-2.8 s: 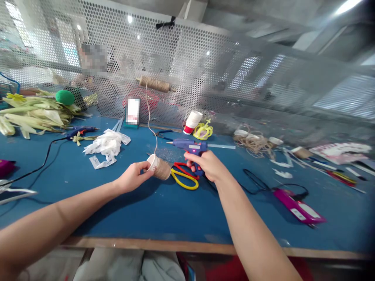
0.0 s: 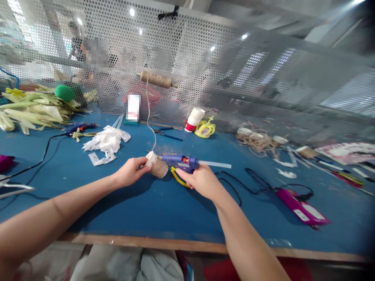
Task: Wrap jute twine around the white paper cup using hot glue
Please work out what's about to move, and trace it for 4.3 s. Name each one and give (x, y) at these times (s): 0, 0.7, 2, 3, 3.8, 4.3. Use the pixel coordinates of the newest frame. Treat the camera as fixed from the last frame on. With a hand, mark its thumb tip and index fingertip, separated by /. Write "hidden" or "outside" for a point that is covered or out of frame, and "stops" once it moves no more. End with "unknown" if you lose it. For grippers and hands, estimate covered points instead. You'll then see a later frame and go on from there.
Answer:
blue hot glue gun: (183, 162) (185, 161) (183, 150) stops
jute twine strand: (148, 121) (148, 121) (151, 118) (159, 114) (159, 114) (153, 117)
left hand: (151, 167)/(149, 171) (151, 168)/(148, 172) (152, 170)/(149, 174) (155, 171)/(154, 174) (158, 180)/(157, 172) (156, 173)/(155, 171)
right hand: (178, 169)/(183, 178) (178, 168)/(184, 174) (161, 142)/(154, 152) (167, 151)/(169, 154) (166, 153)/(169, 158) (155, 161)/(157, 163)

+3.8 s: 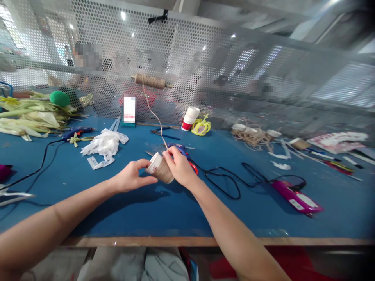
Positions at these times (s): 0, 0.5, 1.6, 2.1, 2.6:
twine-wrapped white paper cup: (161, 169) (153, 171) (153, 170) (157, 168) (164, 177)
jute twine strand: (154, 116) (148, 119) stops
left hand: (157, 179)/(155, 172) (155, 173)/(154, 171) (156, 173)/(158, 171) (155, 172)/(158, 168) (158, 184)/(161, 187)
right hand: (164, 152)/(166, 157) (154, 161)/(155, 163) (155, 161)/(157, 164) (164, 150)/(165, 155) unknown

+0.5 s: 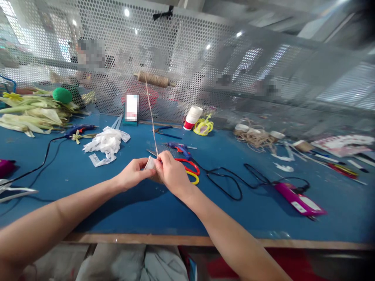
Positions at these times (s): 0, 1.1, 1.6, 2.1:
twine-wrapped white paper cup: (155, 169) (155, 168) (159, 167) (166, 176)
left hand: (157, 171)/(156, 170) (158, 171)/(159, 170) (157, 171)/(160, 167) (160, 183)/(163, 186)
right hand: (156, 160)/(157, 162) (157, 159)/(159, 163) (167, 150)/(167, 154) unknown

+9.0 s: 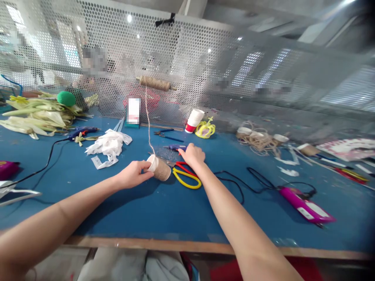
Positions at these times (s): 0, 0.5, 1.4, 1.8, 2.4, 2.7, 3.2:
twine-wrapped white paper cup: (159, 169) (161, 167) (165, 173) (166, 174) (166, 172) (163, 170) (159, 173)
jute twine strand: (149, 123) (153, 121) (156, 118) (157, 119) (158, 117) (158, 116) (155, 118)
left hand: (152, 173)/(147, 177) (155, 172)/(157, 172) (159, 179)/(160, 181) (160, 179)/(164, 181) (157, 172)/(159, 163) (146, 153)/(142, 156) (150, 159)/(145, 158)
right hand: (178, 148)/(183, 149) (161, 146)/(160, 148) (162, 153)/(164, 159) (164, 155)/(166, 161) (166, 154)/(169, 161) (167, 153)/(170, 159) (162, 158)/(163, 163)

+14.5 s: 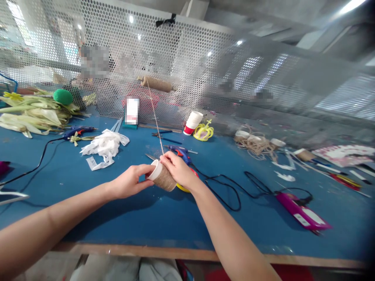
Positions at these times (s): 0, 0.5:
left hand: (154, 181)/(157, 176) (154, 172)/(155, 172)

